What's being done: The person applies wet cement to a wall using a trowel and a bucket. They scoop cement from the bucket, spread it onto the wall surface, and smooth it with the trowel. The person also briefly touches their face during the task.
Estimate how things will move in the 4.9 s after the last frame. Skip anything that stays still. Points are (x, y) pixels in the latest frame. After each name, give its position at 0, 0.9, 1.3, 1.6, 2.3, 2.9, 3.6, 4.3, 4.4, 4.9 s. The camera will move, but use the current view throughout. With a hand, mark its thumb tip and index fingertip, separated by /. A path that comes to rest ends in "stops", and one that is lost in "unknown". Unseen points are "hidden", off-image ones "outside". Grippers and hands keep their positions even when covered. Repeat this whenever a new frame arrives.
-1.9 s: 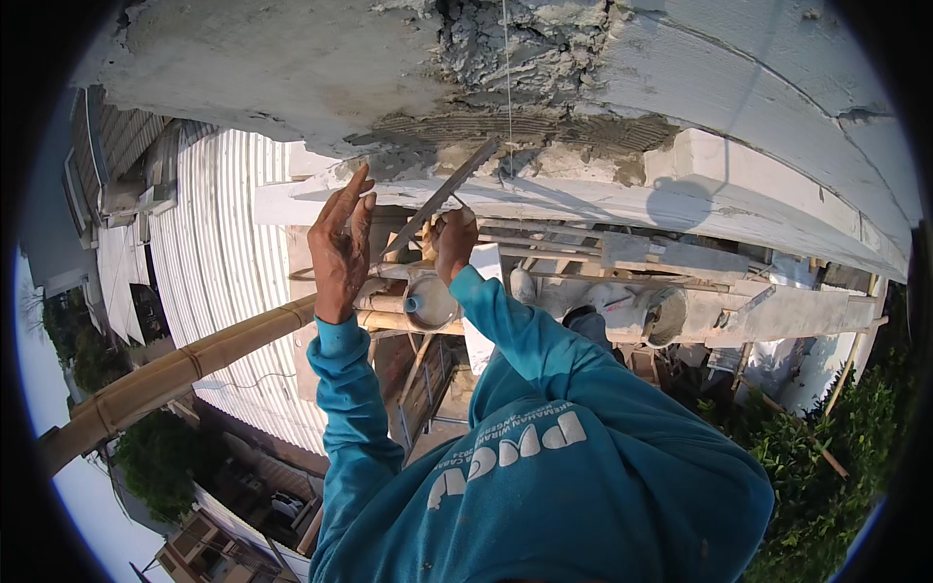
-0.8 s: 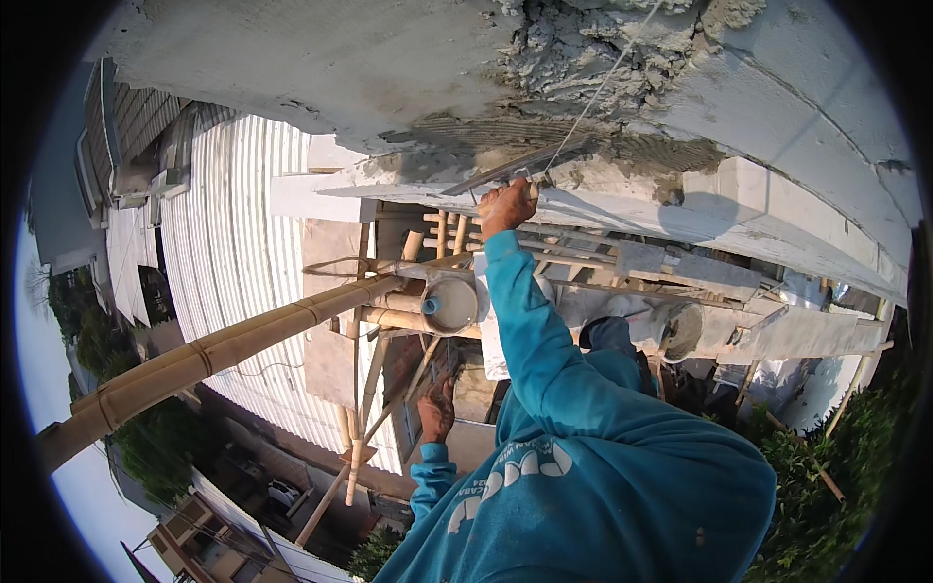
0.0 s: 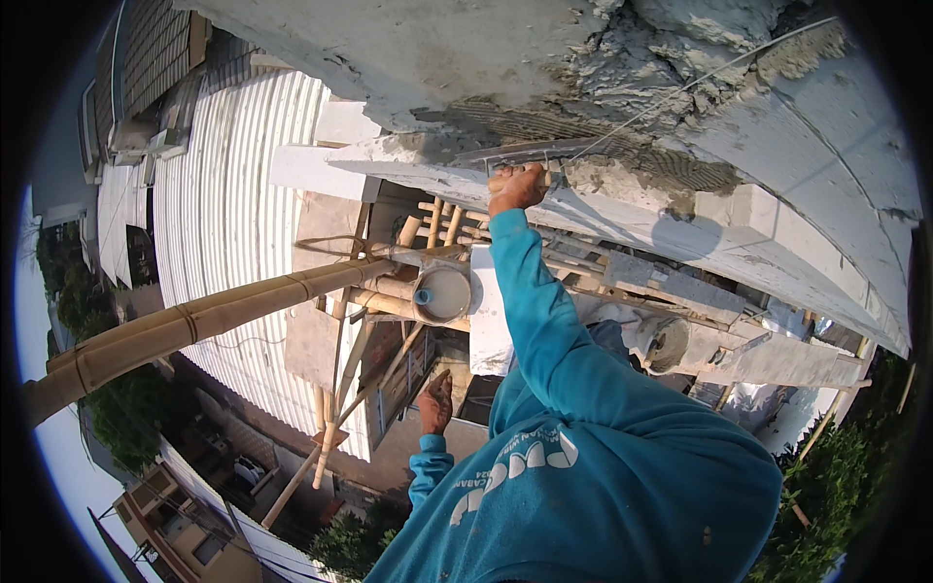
notched steel trowel: (522, 153) (518, 153) (452, 139) (412, 148) (591, 281) (583, 152) (654, 197) (670, 234) stops
left hand: (449, 378)/(448, 374) (451, 377)/(449, 374) (451, 391)/(449, 388) (455, 399)/(454, 395) (475, 347)/(475, 343) (505, 381)/(503, 379) (539, 265)/(527, 248) unknown
right hand: (531, 164)/(531, 168) (517, 164)/(514, 176) (449, 152)/(445, 156) (409, 155)/(408, 165) (612, 311)/(609, 294) (593, 189)/(581, 166) (652, 240)/(655, 213) (657, 291)/(667, 266) stops

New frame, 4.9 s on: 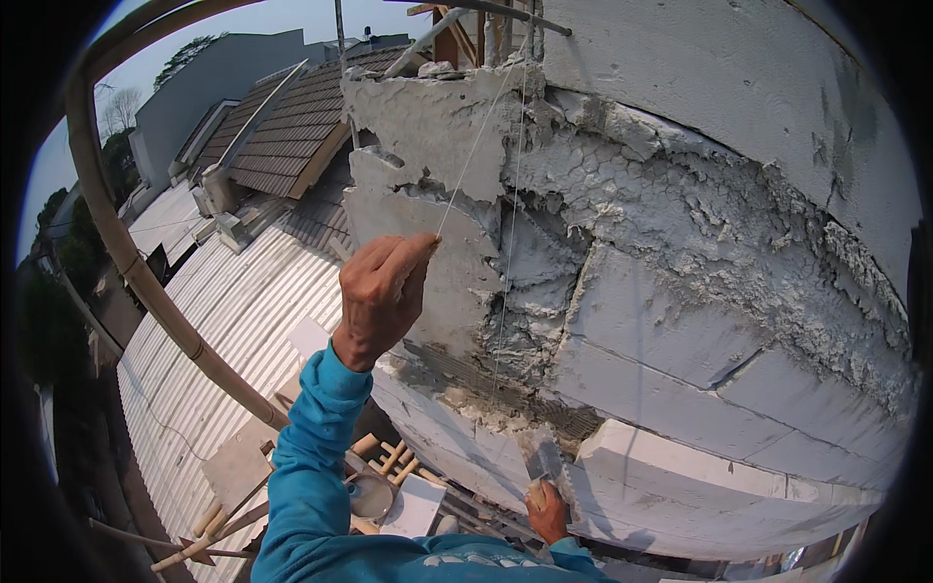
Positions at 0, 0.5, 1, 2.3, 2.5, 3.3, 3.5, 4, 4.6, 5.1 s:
notched steel trowel: (544, 463) (533, 459) (534, 460) (494, 399) (477, 406) (475, 393) (476, 393) (546, 424) (584, 448) (573, 485)
thin white guide string: (474, 153) (511, 185) (510, 214) (524, 323) (524, 323) (537, 356) (530, 358) (542, 346) (504, 363) (499, 351)
left hand: (442, 259)/(445, 248) (488, 67)/(494, 44) (482, 91)/(505, 60) (362, 562)/(356, 560) (382, 506)/(375, 500) (477, 425)/(482, 420) (475, 426)/(480, 421) (481, 419)/(486, 418) (482, 410)/(487, 412) (484, 406)/(488, 411)
right hand: (524, 498)/(538, 481) (517, 494)/(532, 476) (516, 494)/(532, 476) (491, 425)/(487, 411) (477, 435)/(474, 419) (469, 422)/(468, 405) (468, 421)/(471, 405) (534, 451)/(536, 433) (565, 474)/(571, 459) (544, 495)/(558, 484)

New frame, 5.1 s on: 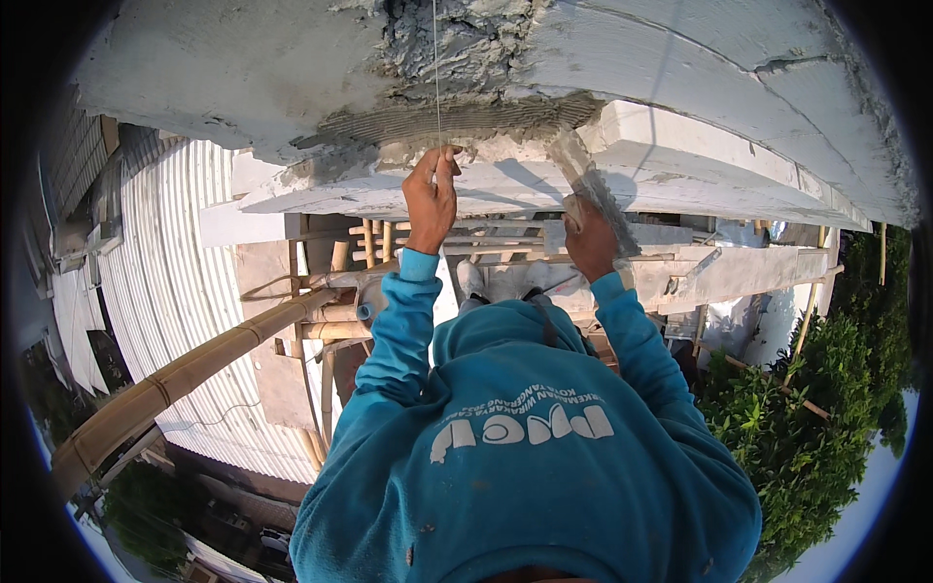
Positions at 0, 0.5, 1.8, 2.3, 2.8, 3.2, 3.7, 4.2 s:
notched steel trowel: (595, 192) (528, 177) (530, 242) (609, 216) (561, 225) (550, 229) (277, 257) (287, 146)
thin white guide string: (437, 73) (384, 52) (407, 60) (434, 48) (486, 53) (486, 53) hidden hidden
left hand: (448, 154)/(455, 156) (444, 157)/(450, 163) (452, 143)/(458, 144) (451, 159)/(444, 146) (453, 270)/(448, 263) (468, 287)/(461, 278) (443, 295)/(438, 288) (481, 365)/(482, 364)
right hand: (568, 215)/(576, 197) (521, 193)/(529, 198) (524, 259)/(536, 255) (607, 248)/(614, 239) (581, 242)/(587, 224) (569, 250)/(572, 228) (321, 274)/(304, 281) (335, 142)/(329, 143)

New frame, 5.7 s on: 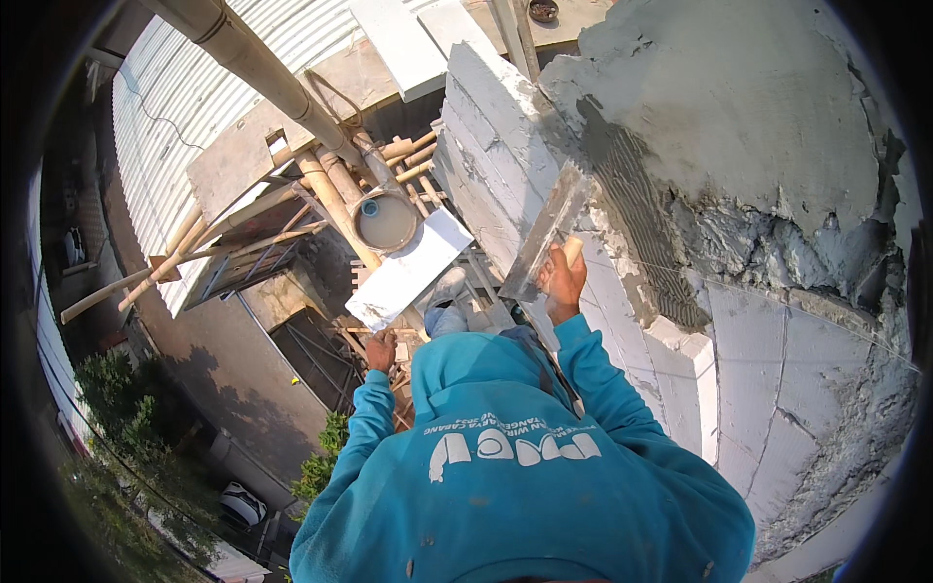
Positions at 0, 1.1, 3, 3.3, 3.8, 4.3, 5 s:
notched steel trowel: (547, 233) (519, 83) (522, 92) (539, 71) (444, 89) (541, 296) (494, 406)
left hand: (392, 332)/(393, 333) (358, 375)/(356, 374) (361, 368)/(360, 370) (354, 375)/(354, 377) (360, 368)/(359, 367) (403, 287)/(401, 285) (469, 300)/(464, 293)
right hand: (555, 242)/(559, 248) (513, 83)/(496, 87) (510, 90)/(497, 97) (522, 51)/(513, 53) (427, 98)/(424, 105) (529, 322)/(538, 315) (484, 407)/(485, 410)

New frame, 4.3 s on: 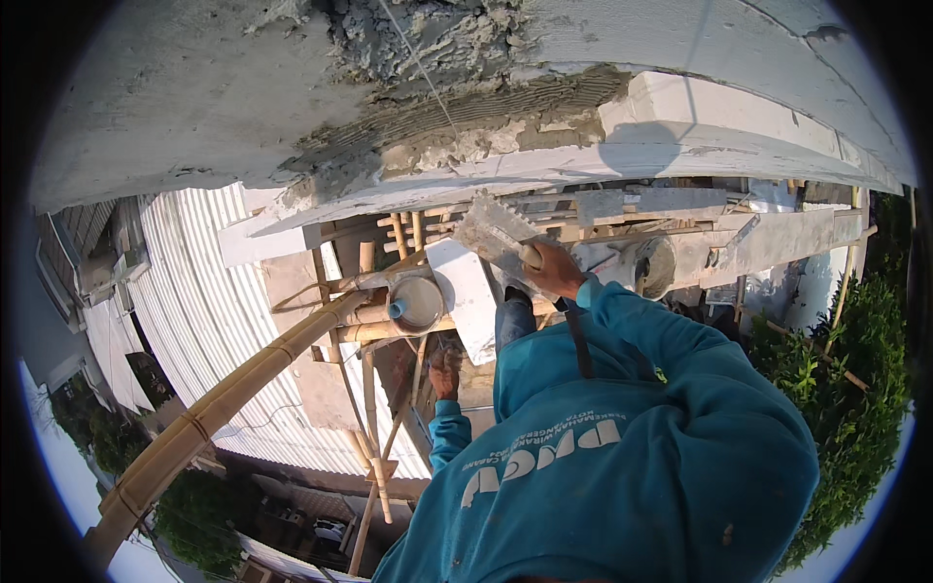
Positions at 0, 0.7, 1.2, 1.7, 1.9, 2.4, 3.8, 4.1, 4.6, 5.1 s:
notched steel trowel: (506, 242) (633, 299) (664, 291) (582, 263) (539, 264) (529, 256) hidden hidden hidden hidden
pointed trowel with wooden handle: (644, 271) (644, 271) (644, 271) (644, 271) (646, 275) (641, 276) (501, 192) (398, 175) (439, 164) (483, 191)
left hand: (450, 351)/(452, 348) (491, 298)/(486, 296) (554, 274)/(544, 274) (571, 306)/(573, 285) (533, 300)/(531, 285) (525, 292)/(526, 269) unknown
right hand: (524, 270)/(527, 251) (625, 312)/(632, 310) (664, 308)/(658, 296) (593, 276)/(582, 270) (633, 284)/(638, 290) (631, 284)/(630, 291) (566, 251)/(561, 240) (434, 207)/(420, 180) (484, 209)/(469, 177) (524, 254)/(519, 223)

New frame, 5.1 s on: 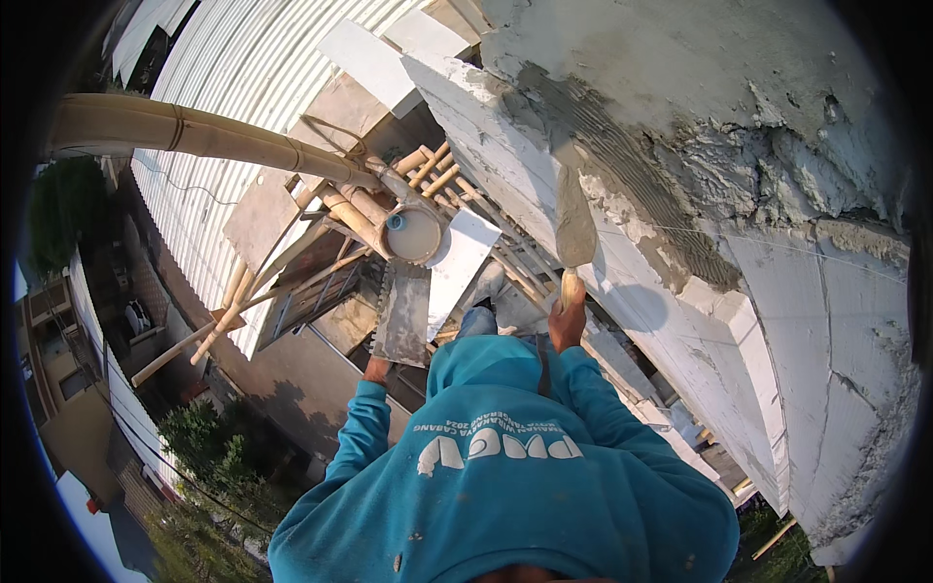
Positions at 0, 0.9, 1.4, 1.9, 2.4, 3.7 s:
notched steel trowel: hidden (423, 278) (401, 286) (407, 287) hidden hidden
pointed trowel with wooden handle: (574, 233) (598, 237) (535, 159) (536, 163) (593, 241) (645, 304)
right hand: (558, 299)/(579, 280) (568, 268)/(560, 275) (510, 210)/(511, 217) (505, 207)/(514, 209) (551, 279)/(544, 285) (598, 326)/(577, 324)

